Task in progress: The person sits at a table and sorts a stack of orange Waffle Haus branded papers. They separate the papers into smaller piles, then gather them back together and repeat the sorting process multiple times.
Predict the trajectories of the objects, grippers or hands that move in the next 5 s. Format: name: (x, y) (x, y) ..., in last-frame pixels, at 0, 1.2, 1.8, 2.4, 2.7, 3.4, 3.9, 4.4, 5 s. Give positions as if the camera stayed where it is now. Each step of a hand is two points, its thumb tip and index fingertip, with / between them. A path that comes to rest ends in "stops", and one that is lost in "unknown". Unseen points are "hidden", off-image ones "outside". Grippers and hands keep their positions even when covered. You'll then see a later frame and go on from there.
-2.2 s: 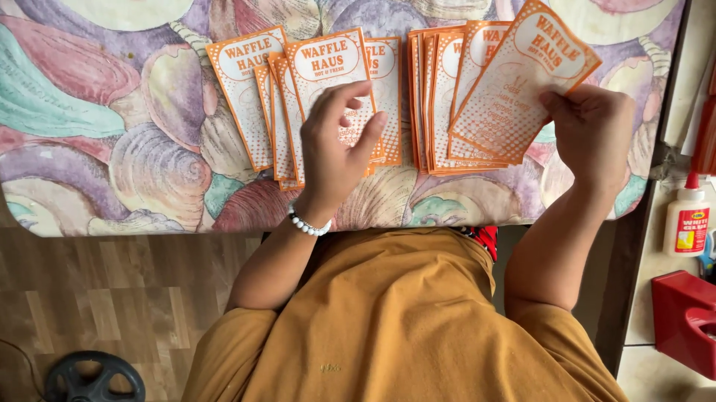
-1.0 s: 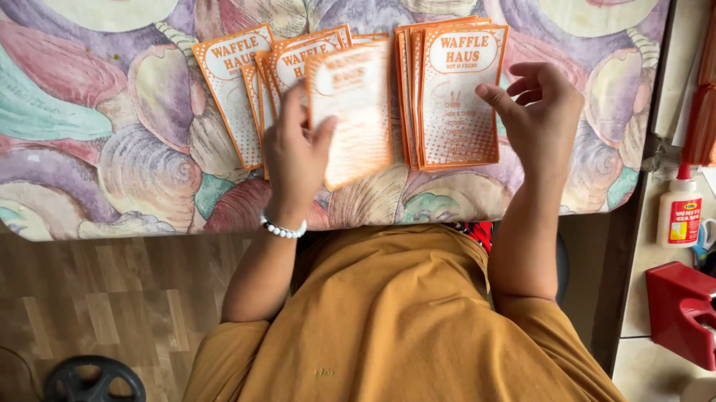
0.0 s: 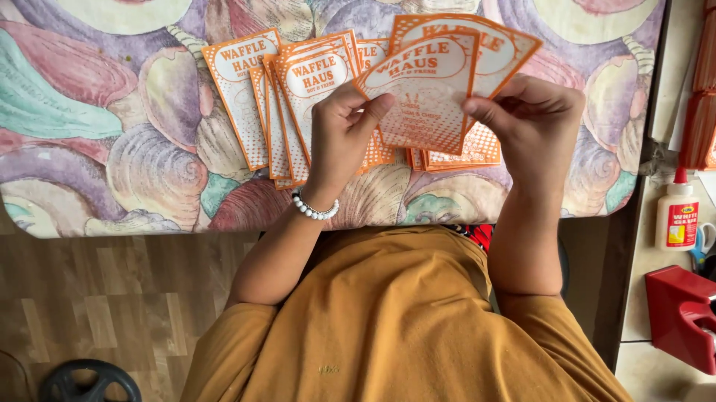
orange Waffle Haus paper: hidden (471, 101) (435, 89) (325, 106) hidden hidden hidden hidden hidden
orange Waffle Haus paper: hidden hidden hidden (446, 98) (344, 105) (322, 115) hidden hidden hidden
orange Waffle Haus paper: hidden hidden hidden hidden (468, 101) (490, 117) (326, 125) (321, 126) hidden
orange Waffle Haus paper: hidden hidden hidden hidden hidden hidden (495, 102) (481, 133) (337, 115)
left hand: (389, 98)/(388, 104) (314, 117)/(283, 79) (396, 103)/(394, 98) (417, 140)/(372, 61) (337, 118)/(289, 61) (413, 153)/(392, 95) (324, 115)/(253, 79) (436, 148)/(416, 95) (310, 98)/(259, 65)
right hand: (459, 105)/(475, 97) (489, 111)/(499, 114) (504, 82)/(499, 84) (488, 103)/(487, 109) (481, 98)/(505, 92) (503, 114)/(513, 139) (510, 100)/(525, 118) (505, 128)/(523, 129) (517, 102)/(522, 117)

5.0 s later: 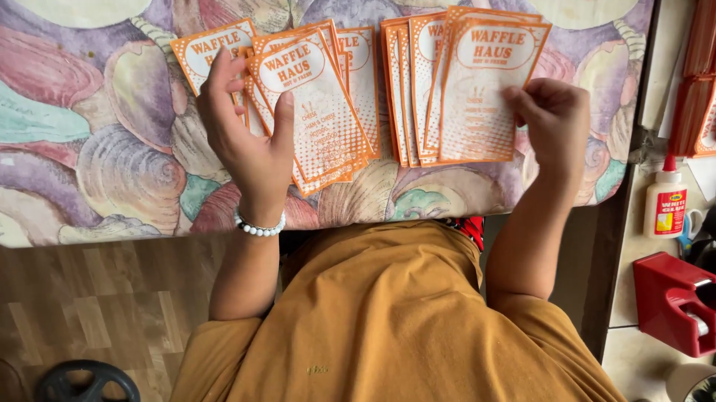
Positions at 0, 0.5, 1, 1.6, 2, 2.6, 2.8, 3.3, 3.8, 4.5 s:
thick stack of orange Waffle Haus papers: (302, 103) (302, 103) (302, 103) (302, 103) (302, 103) (302, 103) (302, 103) (274, 113) (253, 124) (224, 123)
orange Waffle Haus paper: (488, 92) (471, 131) (303, 125) (303, 125) hidden hidden hidden hidden hidden hidden
orange Waffle Haus paper: hidden (479, 58) (476, 85) (341, 134) (293, 115) (297, 106) (297, 106) hidden hidden hidden
orange Waffle Haus paper: hidden hidden hidden (452, 85) (480, 76) (517, 76) (503, 78) (468, 85) stops
left hand: (283, 91)/(225, 56) (422, 170)/(405, 112) (267, 115)/(192, 85) (338, 125)/(326, 135) (281, 113)/(256, 120) (244, 103)/(168, 75) (231, 121)/(150, 97) (272, 112)/(197, 82) (262, 124)/(195, 78) (267, 122)/(238, 75)
right hand: (504, 89)/(510, 105) (498, 136)/(513, 137) (498, 93)/(503, 104) (458, 95)/(483, 96) (497, 87)/(503, 98) (537, 85)/(538, 94) (521, 85)/(520, 92) (327, 150)/(368, 76) (322, 126)/(350, 59) (306, 116)/(317, 79)

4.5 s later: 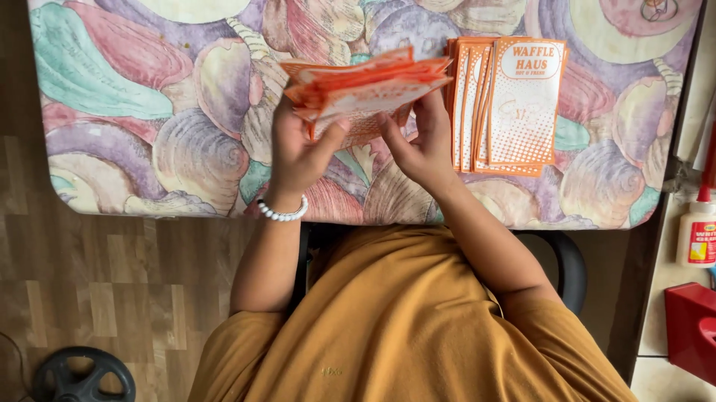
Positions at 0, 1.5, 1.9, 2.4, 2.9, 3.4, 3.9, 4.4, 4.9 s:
thick stack of orange Waffle Haus papers: (364, 95) (366, 136) (349, 114) (356, 94) (365, 89) (355, 77) outside outside outside
left hand: (347, 116)/(331, 72) (312, 150)/(297, 104) (301, 125)/(307, 84) (278, 109)/(316, 102) (362, 164)/(370, 50) (329, 121)/(379, 33) outside outside outside
right hand: (378, 115)/(395, 82) (410, 138)/(435, 103) (393, 126)/(407, 83) (404, 122)/(404, 98) (402, 98)/(411, 82) (385, 73)/(437, 11) outside unknown

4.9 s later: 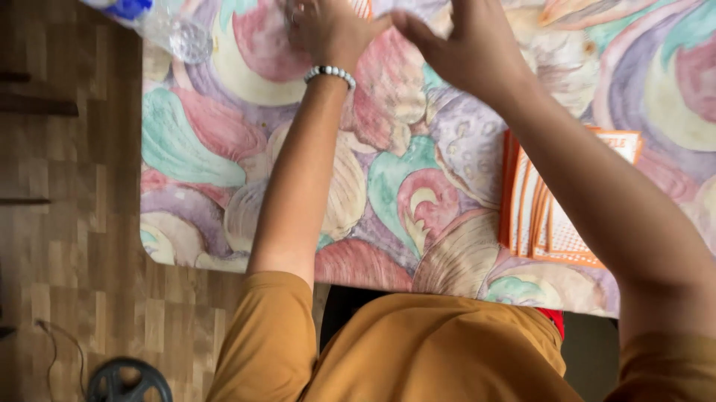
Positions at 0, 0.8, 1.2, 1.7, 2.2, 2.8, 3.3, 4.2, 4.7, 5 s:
thick stack of orange Waffle Haus papers: (358, 6) (428, 21) stops
bunch of orange Waffle Haus papers: hidden hidden hidden hidden hidden hidden hidden (625, 207) (603, 216) (639, 219)
orange Waffle Haus paper: (593, 207) (593, 207) (647, 203) (675, 220) (461, 188) (490, 203) (421, 190) (443, 194) (434, 198) (452, 204)
left hand: (393, 24)/outside (463, 70)/(417, 28) (531, 235)/(548, 201) (573, 246)/(576, 202) (443, 186)/(431, 178) (465, 204)/(461, 198) (406, 181)/(383, 166) (467, 194)/(438, 162) (429, 213)/(398, 158) (438, 209)/(434, 190)

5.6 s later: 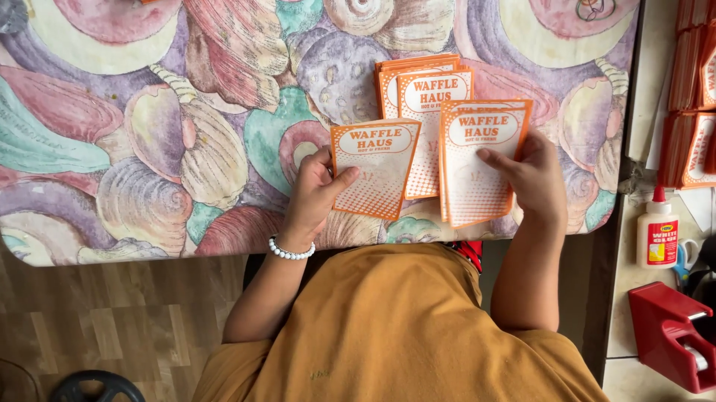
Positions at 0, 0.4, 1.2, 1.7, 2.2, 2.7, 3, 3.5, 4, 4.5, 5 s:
bunch of orange Waffle Haus papers: (481, 162) (471, 180) (584, 120) (492, 123) (435, 140) (424, 144) (420, 148) (404, 146) (297, 186) (316, 187) (365, 184)
orange Waffle Haus paper: (373, 170) (406, 199) (328, 172) (393, 191) (397, 143) (384, 149) (381, 150) (382, 147) hidden hidden hidden
left hand: (362, 169)/(355, 153) (389, 190)/(384, 182) (313, 171)/(312, 151) (376, 185)/(379, 107) (384, 138)/(382, 130) (379, 142)/(374, 128) (375, 144)/(369, 131) (367, 142)/(360, 131) (304, 197)/(251, 150) (322, 193)/(312, 183) (349, 193)/(348, 189)
right hand: (469, 154)/(488, 131) (464, 159)/(481, 144) (596, 134)/(608, 101) (501, 133)/(510, 121) (452, 136)/(470, 126) (479, 132)/(484, 132) (486, 130)/(475, 139) (421, 167)/(442, 130) (326, 211)/(333, 158) (471, 144)/(490, 139) (458, 143)/(483, 125)

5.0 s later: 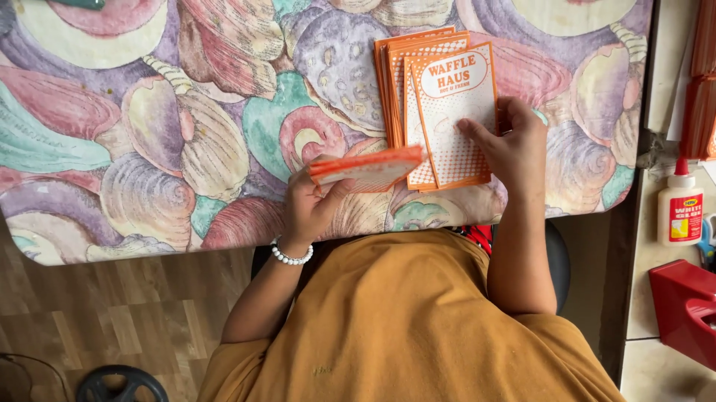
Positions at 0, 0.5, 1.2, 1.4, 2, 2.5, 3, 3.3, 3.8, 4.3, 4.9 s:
bunch of orange Waffle Haus papers: (367, 170) (370, 173) (369, 207) (364, 200) (368, 175) (356, 167) (363, 166) (360, 179) (317, 189) (315, 162) (306, 158)
left hand: (351, 179)/(350, 175) (353, 184)/(353, 178) (352, 225)/(354, 198) (359, 218)/(351, 196) (356, 193)/(348, 186) (335, 185)/(317, 176) (355, 198)/(296, 139) (317, 221)/(329, 160) (282, 185)/(284, 174) (306, 168)/(310, 145) (300, 170)/(293, 150)
right hand: (464, 123)/(489, 102) (502, 117)/(513, 100) (543, 108)/(559, 71) (463, 119)/(472, 93) (400, 174)/(400, 139) (399, 169)/(405, 159) (398, 208)/(401, 116) (353, 193)/(380, 149) (361, 217)/(389, 156) (357, 199)/(362, 186) (403, 200)/(406, 172)

